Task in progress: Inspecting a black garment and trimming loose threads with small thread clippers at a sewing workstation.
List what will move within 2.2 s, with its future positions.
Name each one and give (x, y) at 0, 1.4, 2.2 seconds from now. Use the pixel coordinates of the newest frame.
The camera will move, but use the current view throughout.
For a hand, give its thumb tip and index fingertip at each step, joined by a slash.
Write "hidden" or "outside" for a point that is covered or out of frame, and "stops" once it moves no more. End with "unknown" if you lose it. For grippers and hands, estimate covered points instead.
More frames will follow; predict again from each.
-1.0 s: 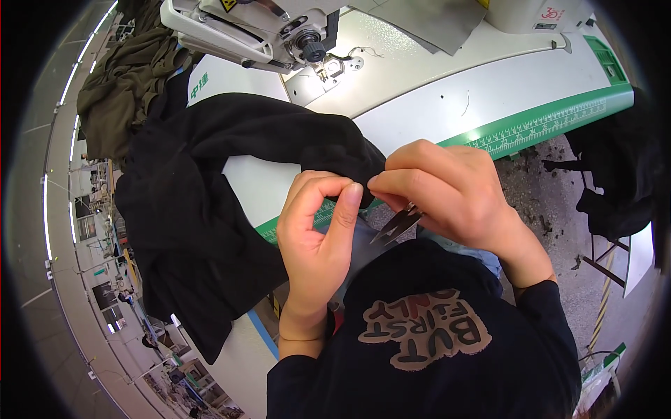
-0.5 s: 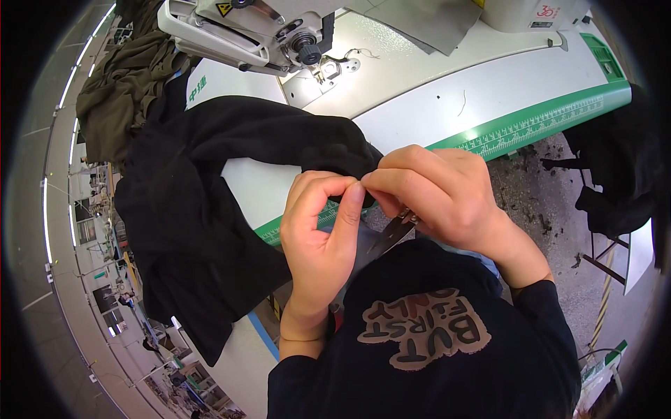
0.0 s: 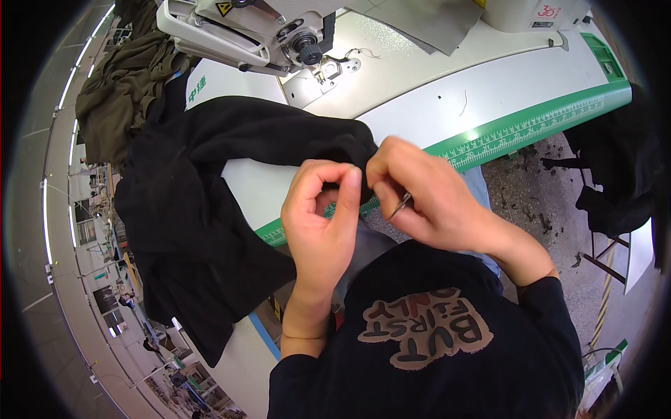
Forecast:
small metal thread clippers: (401, 205) (435, 176) (398, 210)
left hand: (352, 168)/(347, 173) (324, 186)/(335, 187) (350, 181)/(347, 183)

